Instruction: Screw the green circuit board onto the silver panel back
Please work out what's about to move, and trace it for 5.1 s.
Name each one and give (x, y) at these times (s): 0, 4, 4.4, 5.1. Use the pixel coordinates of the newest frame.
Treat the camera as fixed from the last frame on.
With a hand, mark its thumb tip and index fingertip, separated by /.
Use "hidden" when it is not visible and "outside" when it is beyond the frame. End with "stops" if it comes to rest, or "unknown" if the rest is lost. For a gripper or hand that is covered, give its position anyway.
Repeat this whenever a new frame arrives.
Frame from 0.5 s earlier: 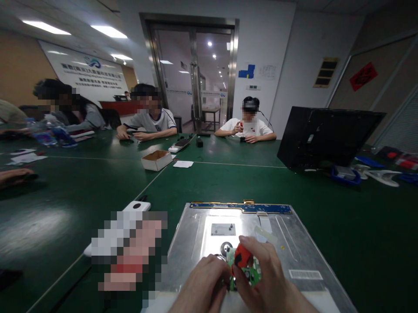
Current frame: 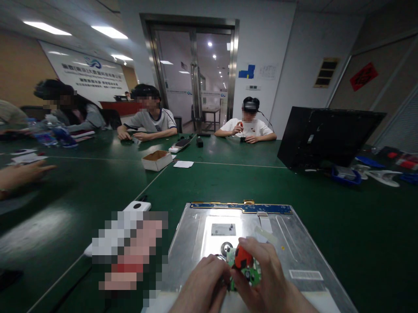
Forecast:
right hand: (240, 272)/(239, 246) (241, 262)/(240, 238) stops

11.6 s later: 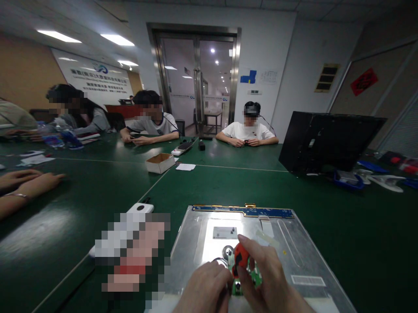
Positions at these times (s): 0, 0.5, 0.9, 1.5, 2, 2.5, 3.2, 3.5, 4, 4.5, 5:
red and black screwdriver: (241, 256) (243, 260) (244, 259) (244, 257) (245, 262) (245, 260) (245, 261) (245, 260) (243, 268) (245, 264) (247, 266)
right hand: (243, 272)/(237, 243) (241, 273)/(240, 246) (242, 272)/(242, 245) (243, 273)/(240, 243) (241, 274)/(240, 246) (241, 272)/(241, 244) (243, 277)/(240, 246) (241, 272)/(242, 244) (242, 286)/(238, 254) (242, 275)/(237, 253) (245, 271)/(241, 253)

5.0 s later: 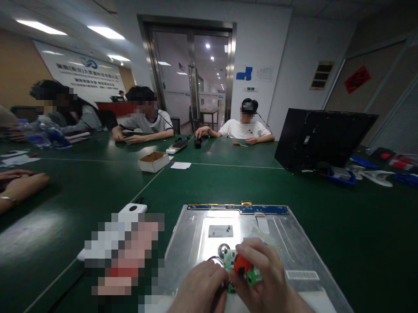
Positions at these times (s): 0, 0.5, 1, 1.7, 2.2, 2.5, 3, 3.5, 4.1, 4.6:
red and black screwdriver: (242, 265) (240, 261) (241, 261) (238, 258) (239, 262) (243, 263) (240, 257) (236, 264) (236, 260) (237, 260)
right hand: (239, 270)/(235, 252) (239, 274)/(234, 250) (241, 276)/(234, 247) (240, 269)/(234, 245) (236, 274)/(234, 248) (239, 271)/(237, 249) (242, 269)/(234, 243) (239, 276)/(234, 252) (240, 273)/(234, 249) (234, 274)/(232, 249)

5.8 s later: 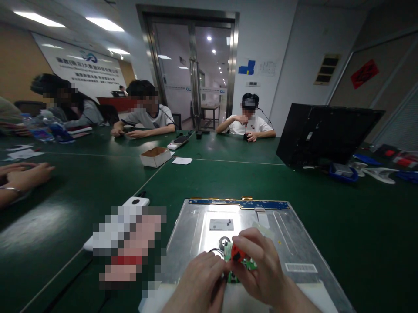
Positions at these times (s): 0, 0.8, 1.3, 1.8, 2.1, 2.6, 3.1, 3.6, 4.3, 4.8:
right hand: (237, 261)/(231, 241) (240, 260)/(239, 246) (238, 265)/(241, 249) (235, 267)/(241, 252) (238, 262)/(237, 244) (236, 262)/(233, 245) (233, 264)/(238, 245) (233, 273)/(237, 250) (238, 263)/(239, 247) (237, 264)/(233, 245)

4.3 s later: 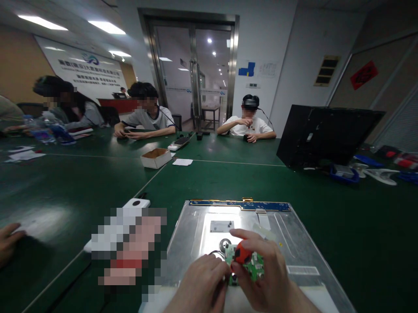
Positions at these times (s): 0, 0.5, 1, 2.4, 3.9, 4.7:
red and black screwdriver: (242, 253) (239, 256) (241, 258) (249, 262) (245, 258) (244, 259)
right hand: (239, 265)/(241, 249) (239, 266)/(234, 247) (238, 268)/(235, 252) (238, 275)/(245, 254) (236, 267)/(244, 249) (239, 267)/(240, 248)

